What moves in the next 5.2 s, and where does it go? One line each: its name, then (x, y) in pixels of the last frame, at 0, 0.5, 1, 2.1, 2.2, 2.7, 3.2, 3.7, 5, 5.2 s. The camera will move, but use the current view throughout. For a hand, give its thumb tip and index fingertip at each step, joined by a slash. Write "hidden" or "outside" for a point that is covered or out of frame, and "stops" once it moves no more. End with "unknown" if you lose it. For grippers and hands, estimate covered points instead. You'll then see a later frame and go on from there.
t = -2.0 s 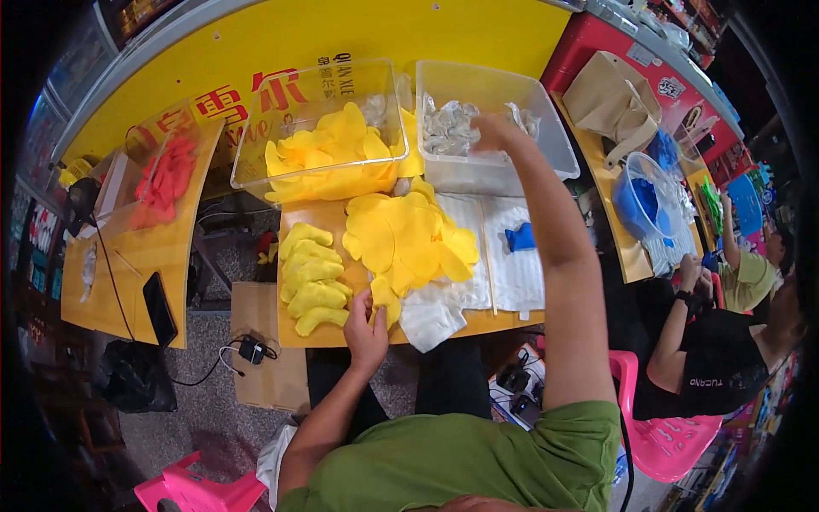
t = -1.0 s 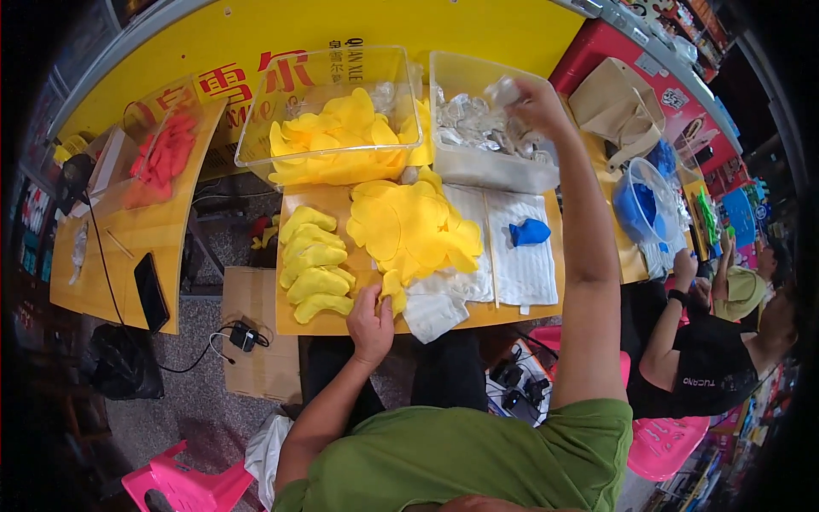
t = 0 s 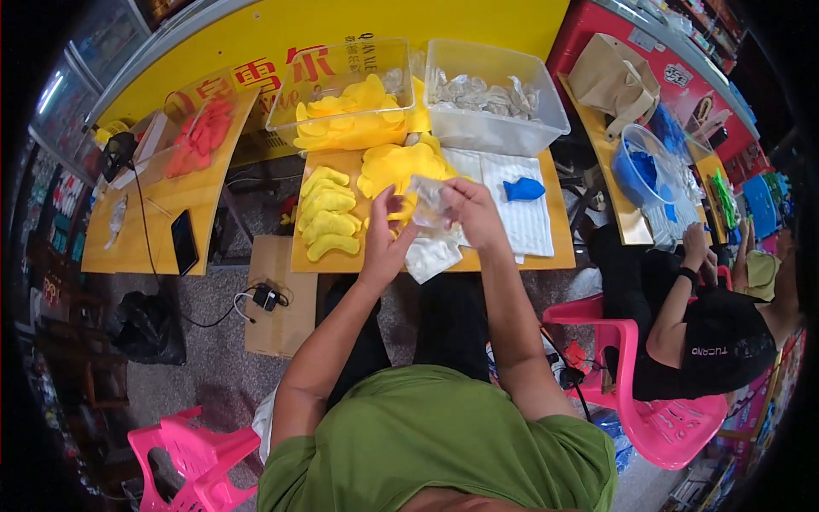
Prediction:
clear plastic bag of filling: (430, 205) (410, 250) (408, 283) (422, 336) (432, 330) (439, 341) (454, 353) (425, 350) (447, 363) (450, 368)
left hand: (415, 218)/(398, 191) (391, 255)/(396, 234) (381, 278)/(387, 272) (373, 307)/(382, 304) (373, 308)/(381, 305) (378, 317)/(385, 315) (388, 325)/(393, 324) (415, 348)/(424, 330) (407, 332)/(422, 336) (407, 332)/(422, 335)
right hand: (440, 195)/(437, 192) (442, 248)/(432, 243) (427, 277)/(422, 268) (441, 318)/(437, 307) (442, 319)/(439, 310) (460, 334)/(464, 329) (474, 337)/(474, 336) (447, 355)/(450, 347) (466, 354)/(466, 351) (463, 357)/(466, 355)

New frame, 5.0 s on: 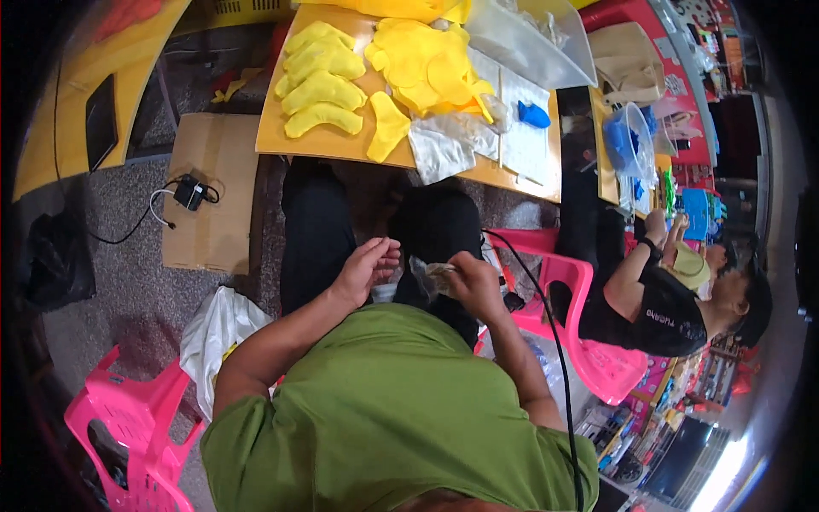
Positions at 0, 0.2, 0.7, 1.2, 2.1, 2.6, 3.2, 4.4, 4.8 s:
yellow felt banana shell: (388, 127) (388, 127) (388, 127) (388, 127) (388, 127) (388, 127) (388, 127) (421, 142) (439, 158)
clear plastic bag of filling: (433, 276) (437, 283) (426, 280) (419, 271) (412, 276) (410, 272) (413, 266) (433, 207) (439, 214)
left hand: (382, 237)/(396, 242) (385, 237)/(400, 241) (431, 266)/(429, 262) (418, 269)/(417, 258) (410, 264)/(412, 257) (412, 279)/(416, 257) (417, 262)/(414, 256) (419, 168)/(414, 164) (423, 181)/(422, 177)
right hand: (454, 268)/(456, 265) (453, 272)/(455, 269) (431, 289)/(435, 262) (429, 283)/(431, 273) (425, 282)/(419, 265) (425, 270)/(410, 269) (415, 272)/(413, 260) (448, 190)/(433, 187) (452, 196)/(435, 184)

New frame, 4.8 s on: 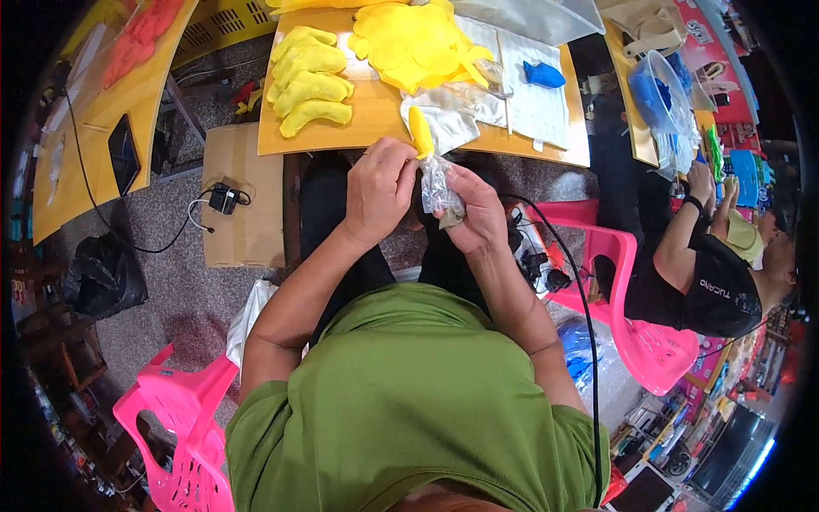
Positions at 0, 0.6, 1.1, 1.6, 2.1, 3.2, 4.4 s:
yellow felt banana shell: (421, 136) (413, 144) (411, 156) (408, 151) (412, 161) (416, 180) (386, 193)
clear plastic bag of filling: (440, 193) (423, 190) (427, 200) (412, 186) (423, 207) (415, 216) (413, 223)
left hand: (414, 162)/(410, 157) (413, 173)/(409, 168) (413, 185)/(409, 181) (410, 177)/(401, 172) (414, 191)/(404, 186) (406, 192)/(396, 185) (393, 202)/(391, 201)
right hand: (451, 173)/(434, 163) (433, 185)/(436, 163) (426, 187)/(428, 171) (419, 201)/(417, 184) (431, 183)/(429, 176) (429, 201)/(433, 203) (407, 227)/(410, 208)

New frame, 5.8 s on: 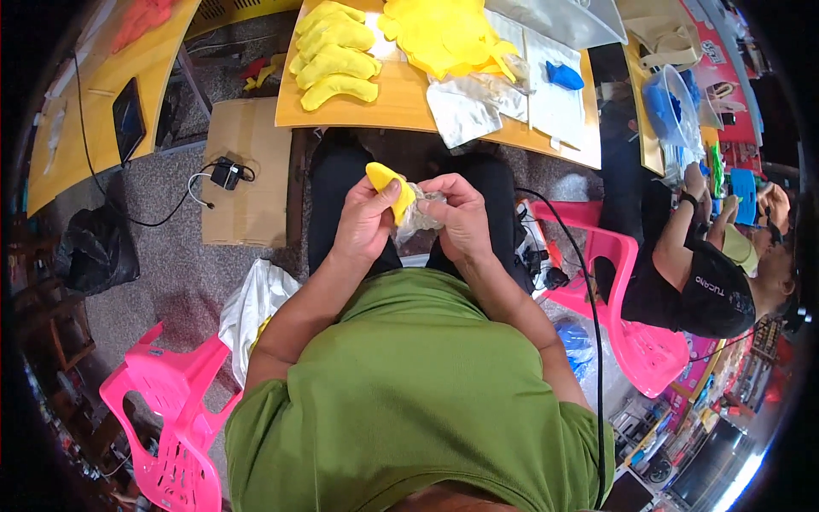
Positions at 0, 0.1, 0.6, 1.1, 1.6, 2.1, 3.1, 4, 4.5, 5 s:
yellow felt banana shell: (393, 189) (390, 190) (394, 191) (399, 187) (410, 187) (420, 190) (421, 197) (424, 189) (428, 180) (422, 187)
clear plastic bag of filling: (418, 214) (414, 219) (415, 216) (421, 216) (427, 218) (431, 223) (441, 206) (428, 214) (438, 205) (437, 219)
left hand: (392, 182)/(399, 175) (392, 178)/(398, 175) (392, 172)/(401, 173) (398, 180)/(417, 177) (421, 198)/(428, 193) (422, 214)/(417, 210) (422, 215)/(415, 213) (417, 198)/(408, 191) (422, 195)/(414, 194) (419, 210)/(416, 207)
right hand: (420, 204)/(426, 187) (414, 208)/(419, 190) (406, 217)/(410, 204) (418, 202)/(409, 202) (426, 197)/(423, 186) (430, 199)/(433, 197) (432, 201)/(437, 193) (428, 197)/(432, 209) (432, 191)/(436, 198) (438, 192)/(438, 192)

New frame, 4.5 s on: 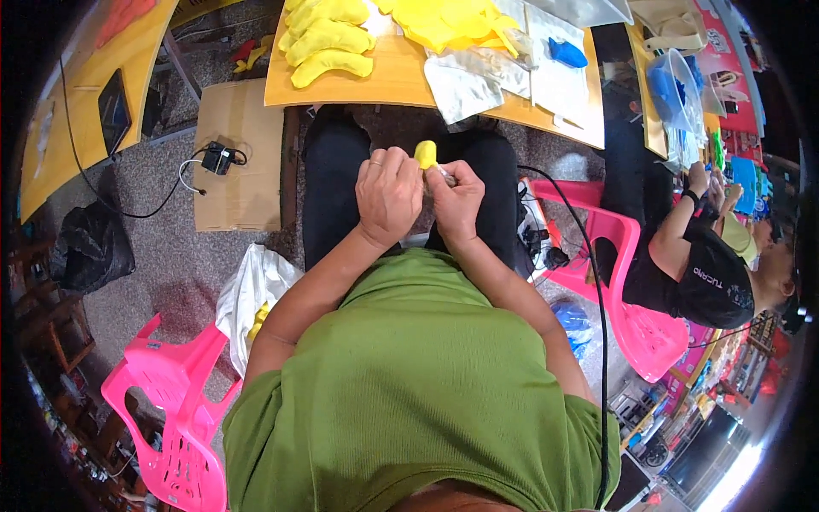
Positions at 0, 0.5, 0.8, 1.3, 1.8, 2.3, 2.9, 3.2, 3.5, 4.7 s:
yellow felt banana shell: (426, 157) (420, 165) (414, 165) (413, 158) (421, 168) (415, 180) (419, 174) (418, 171) (419, 171) (411, 179)
clear plastic bag of filling: (436, 183) (436, 198) (429, 190) (413, 197) (407, 194) (401, 198) (414, 205) (415, 202) (413, 202) (410, 220)
left hand: (420, 173)/(411, 172) (417, 189)/(414, 185) (412, 192)/(408, 187) (409, 179)/(409, 179) (413, 182)/(412, 181) (414, 177)/(403, 188) (419, 184)/(416, 185) (418, 181)/(418, 190) (420, 185)/(416, 194) (405, 192)/(412, 192)
right hand: (430, 169)/(434, 176) (436, 170)/(436, 170) (427, 183)/(427, 172) (427, 200)/(426, 181) (430, 189)/(437, 184) (430, 186)/(436, 182) (434, 187)/(440, 181) (433, 187)/(437, 185) (433, 193)/(437, 189) (417, 210)/(423, 207)

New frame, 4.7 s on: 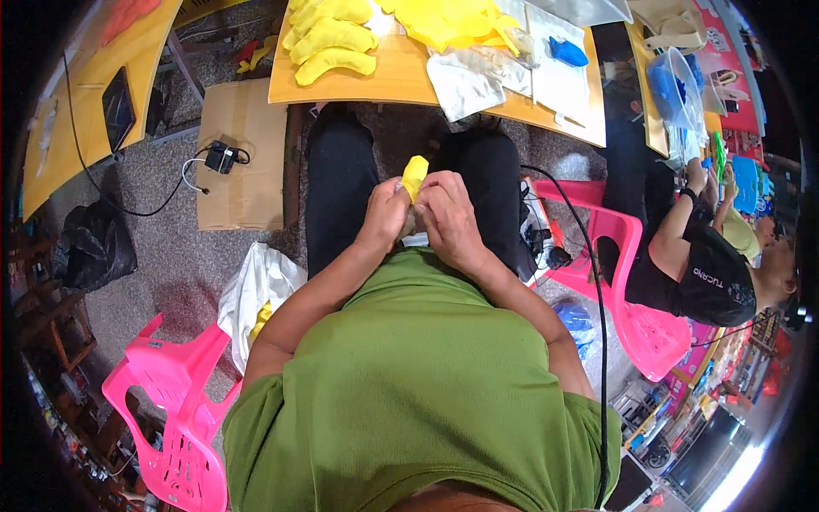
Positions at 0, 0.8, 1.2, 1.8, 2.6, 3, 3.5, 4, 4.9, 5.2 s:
yellow felt banana shell: (415, 177) (410, 176) (413, 169) (413, 177) (422, 160) (422, 103) (425, 79) (423, 75) (405, 69) (401, 63)
clear plastic bag of filling: (413, 218) (409, 204) (410, 211) (407, 213) (435, 181) (440, 127) (441, 82) (439, 83) (429, 79) (423, 84)
left hand: (409, 190)/(416, 190) (411, 191)/(403, 196) (407, 180)/(408, 192) (403, 182)/(404, 192) (406, 167)/(416, 156) (411, 129)/(397, 107) (420, 95)/(418, 86) (416, 87)/(413, 83) (412, 86)/(404, 88) (411, 78)/(409, 82)
right hand: (421, 207)/(427, 204) (425, 207)/(428, 203) (426, 208)/(431, 202) (421, 208)/(423, 205) (420, 190)/(431, 159) (435, 132)/(442, 120) (443, 86)/(443, 71) (445, 86)/(438, 68) (434, 84)/(439, 72) (429, 94)/(428, 78)

